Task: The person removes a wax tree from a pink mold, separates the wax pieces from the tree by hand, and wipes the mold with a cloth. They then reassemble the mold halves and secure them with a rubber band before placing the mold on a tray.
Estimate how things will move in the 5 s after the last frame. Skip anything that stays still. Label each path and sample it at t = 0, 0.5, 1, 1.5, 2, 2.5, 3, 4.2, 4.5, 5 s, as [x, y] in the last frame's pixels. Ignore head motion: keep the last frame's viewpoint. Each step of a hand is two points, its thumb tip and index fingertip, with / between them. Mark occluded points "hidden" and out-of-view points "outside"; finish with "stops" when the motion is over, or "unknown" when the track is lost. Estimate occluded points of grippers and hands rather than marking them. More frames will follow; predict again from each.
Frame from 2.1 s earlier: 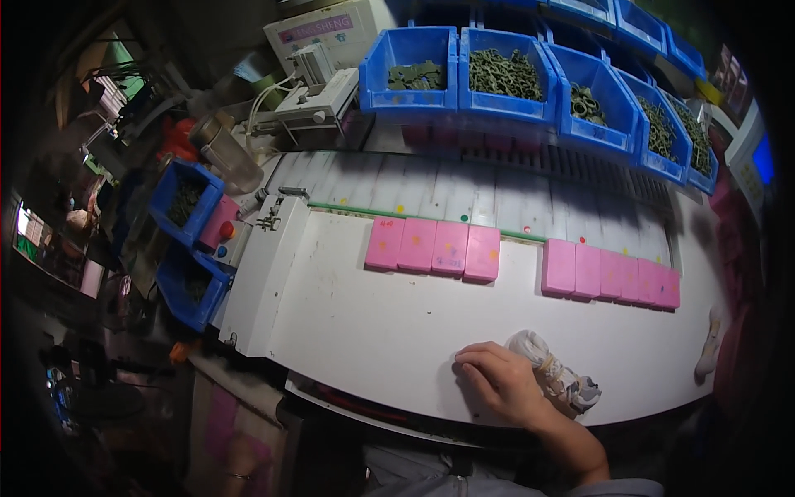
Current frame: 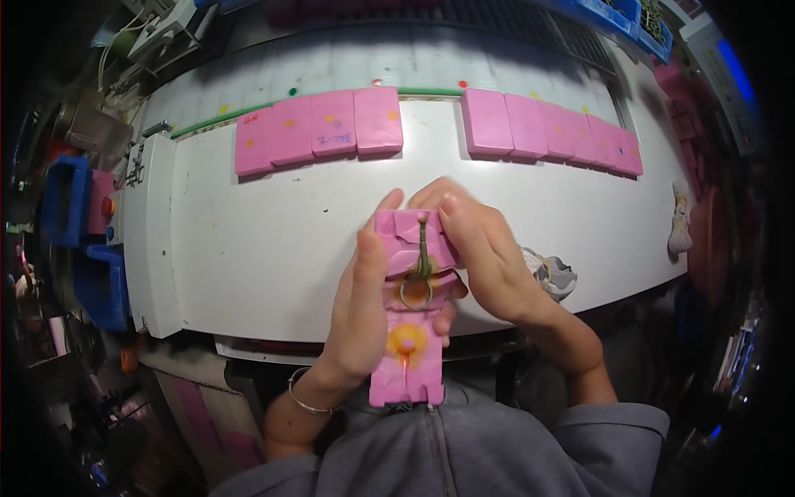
pink rubber mold: [411, 298] [407, 309] [402, 317] [429, 364] [428, 352] [439, 353] [430, 345] [390, 314] [345, 295] [313, 269]
green wax ring tree: [419, 278] [421, 285] [440, 284] [462, 302] [466, 308] [465, 319] [458, 314] [409, 285] [388, 239] hidden
left hand: [357, 226]/[434, 223] [373, 239]/[420, 223] [370, 241]/[413, 223] [452, 331]/[455, 271] [437, 325]/[443, 299] [469, 334]/[454, 295] [454, 331]/[449, 285] [399, 291]/[378, 207] [378, 261]/[299, 188] [247, 225]/[279, 194]
right hand: [438, 204]/[418, 226] [468, 238]/[451, 206] [450, 317]/[457, 293] [457, 333]/[451, 303] [481, 340]/[487, 314] [490, 360]/[494, 323] [493, 352]/[510, 313] [445, 269]/[449, 274] [385, 228]/[403, 230] outside

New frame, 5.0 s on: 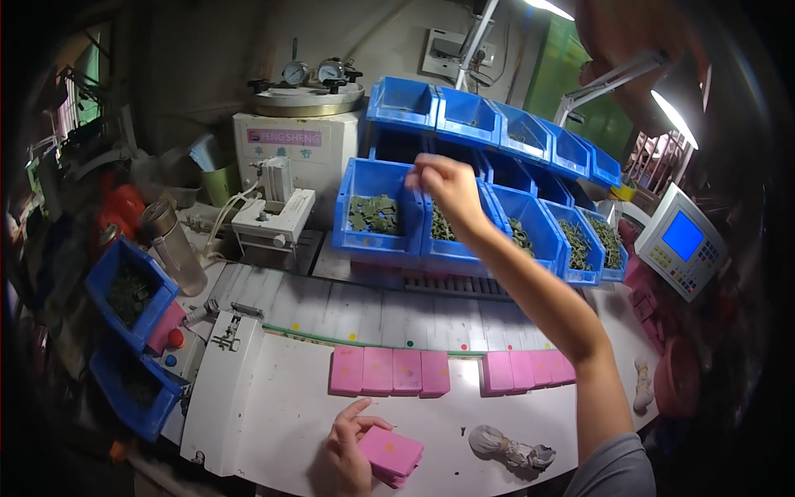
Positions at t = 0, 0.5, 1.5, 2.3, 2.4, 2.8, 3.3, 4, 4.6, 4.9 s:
pink rubber mold: [390, 454] [456, 467] [461, 464] [458, 453] [464, 455] [460, 453] [466, 435] [461, 441] [454, 446] [474, 446]
white tied cloth bundle: [511, 450] [507, 441] [501, 427] [500, 422] [495, 437] [495, 435] [489, 450] [484, 451] [516, 434] [526, 431]
left hand: [351, 419]/[363, 402] [422, 435]/[426, 395] [446, 413]/[472, 421] [435, 412]/[446, 403] [438, 408]/[448, 401] [442, 409]/[451, 400] [466, 413]/[445, 385] [462, 416]/[437, 399] [432, 410]/[447, 415] [457, 454]/[466, 416]
right hand: [423, 170]/[411, 163] [473, 405]/[455, 433] [494, 446]/[480, 423] [502, 448]/[492, 421] [487, 459]/[469, 439] [485, 455]/[468, 435] [513, 469]/[471, 442] [506, 465]/[469, 452] [497, 455]/[490, 426] [479, 460]/[500, 421]

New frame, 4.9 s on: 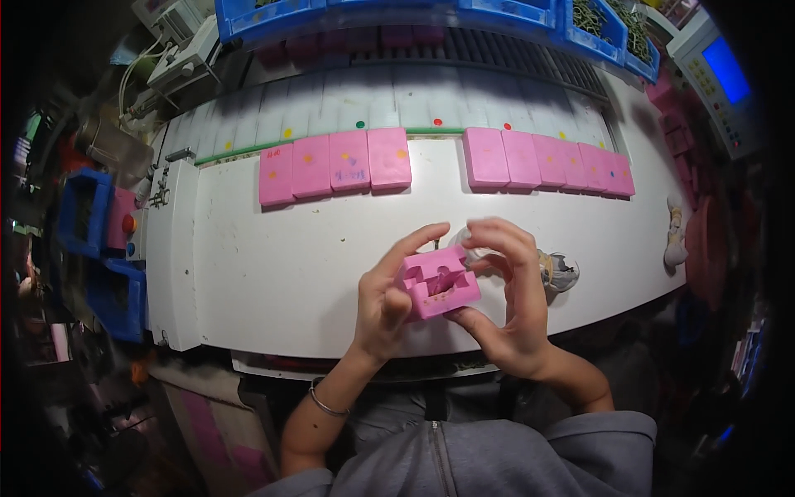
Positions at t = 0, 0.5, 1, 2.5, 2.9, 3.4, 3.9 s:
left hand: [390, 300]/[435, 230] [467, 336]/[448, 236] [462, 307]/[425, 241] unknown
right hand: [453, 304]/[476, 241] [454, 321]/[453, 266] [581, 205]/[578, 181] [610, 41]/[610, 40] [613, 40]/[612, 38] [626, 46]/[622, 44] [639, 65]/[633, 60]

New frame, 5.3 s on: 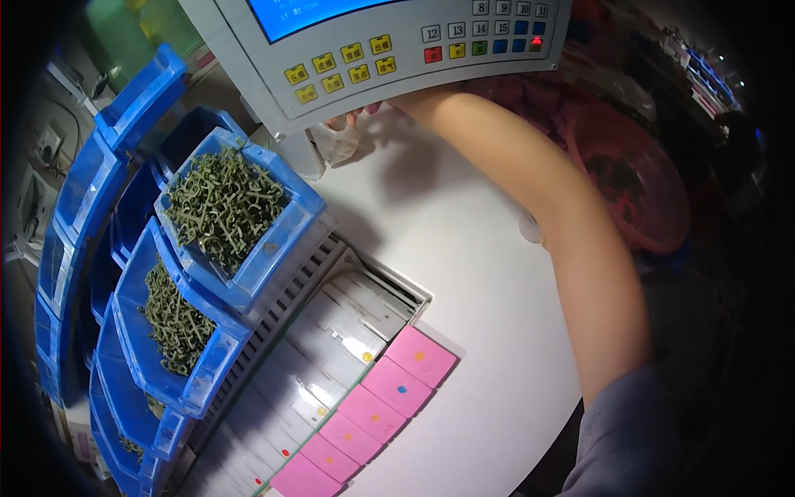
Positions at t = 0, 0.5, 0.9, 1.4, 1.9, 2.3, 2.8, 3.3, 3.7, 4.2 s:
black rubber band: hidden hidden [373, 162] outside outside outside outside outside outside outside
right hand: [358, 97]/[348, 100] [353, 111]/[344, 115] [387, 174]/[363, 166] outside outside outside outside outside outside outside

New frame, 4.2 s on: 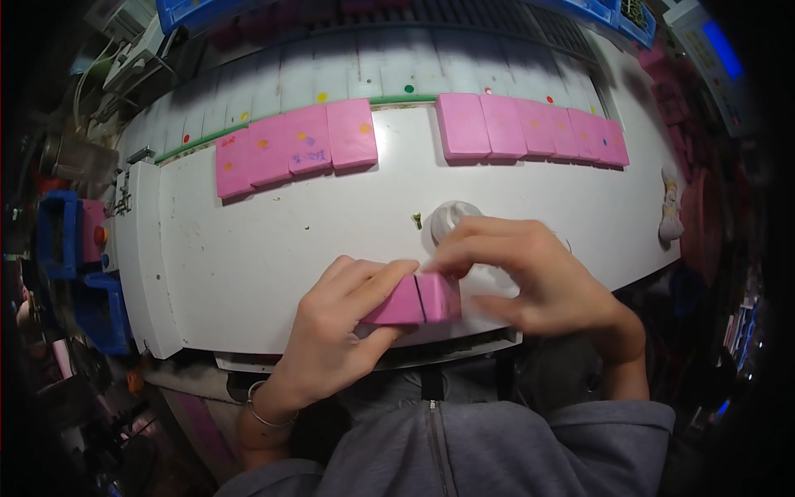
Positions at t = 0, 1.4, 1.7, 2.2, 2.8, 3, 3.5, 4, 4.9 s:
pink rubber mold: [416, 299] [144, 110] [144, 110] hidden hidden hidden hidden hidden hidden
pink rubber mold: hidden hidden hidden [284, 464] [268, 449] [256, 444] [240, 438] [272, 291] [273, 278]
pink rubber mold: hidden hidden hidden [219, 469] [219, 469] [219, 469] [216, 427] [284, 372] [425, 336]
black rubber band: hidden hidden hidden hidden [210, 465] [210, 465] [234, 426] [306, 321] [416, 298]
left hand: [400, 328]/[411, 263] [157, 146]/[133, 139] [223, 431]/[218, 430] [311, 475]/[270, 472] [286, 455]/[254, 459] [273, 443]/[235, 448] [256, 438]/[215, 426] [286, 316]/[254, 249] [402, 313]/[406, 239]
right hand: [460, 299]/[442, 268] [406, 243]/[393, 220] [402, 239]/[386, 223] [398, 246]/[386, 240] [282, 421]/[263, 419] [261, 418]/[231, 415] [255, 418]/[214, 410] [364, 312]/[326, 244] [440, 298]/[436, 283]

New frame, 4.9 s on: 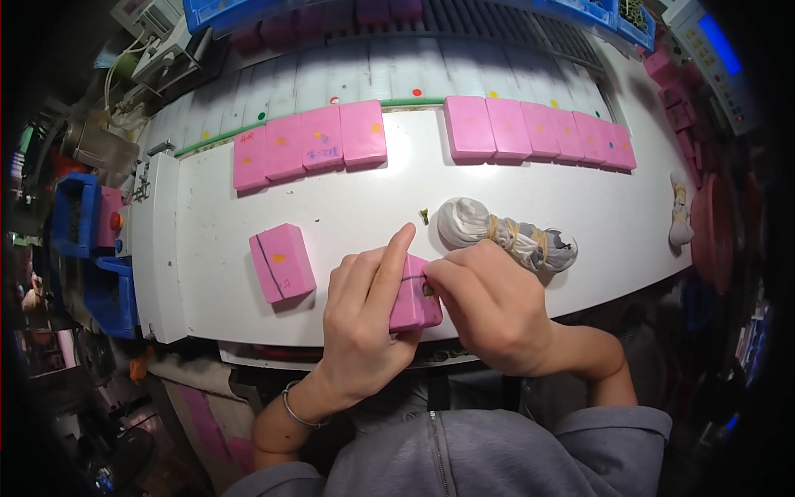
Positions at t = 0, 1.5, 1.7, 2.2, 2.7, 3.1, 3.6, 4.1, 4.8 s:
pink rubber mold: [415, 294] [381, 326] [365, 335] [337, 305] [361, 304] [362, 301] [339, 305] [355, 304] [360, 309]
black rubber band: [415, 277] [403, 292] [399, 295] [386, 241] [369, 242] stops
left hand: [405, 306]/[409, 227] [404, 336]/[396, 257] [405, 343]/[392, 285] [423, 332]/[345, 249] [384, 331]/[379, 256] [392, 329]/[377, 255] [394, 328]/[372, 256] [395, 322]/[395, 268] [403, 324]/[398, 269]
right hand: [442, 287]/[437, 270] [429, 300]/[426, 295] [407, 300]/[408, 296] [424, 246]/[423, 237] [376, 346]/[418, 312] [402, 338]/[403, 308] [417, 332]/[397, 313] [440, 322]/[434, 306] [452, 313]/[442, 294]

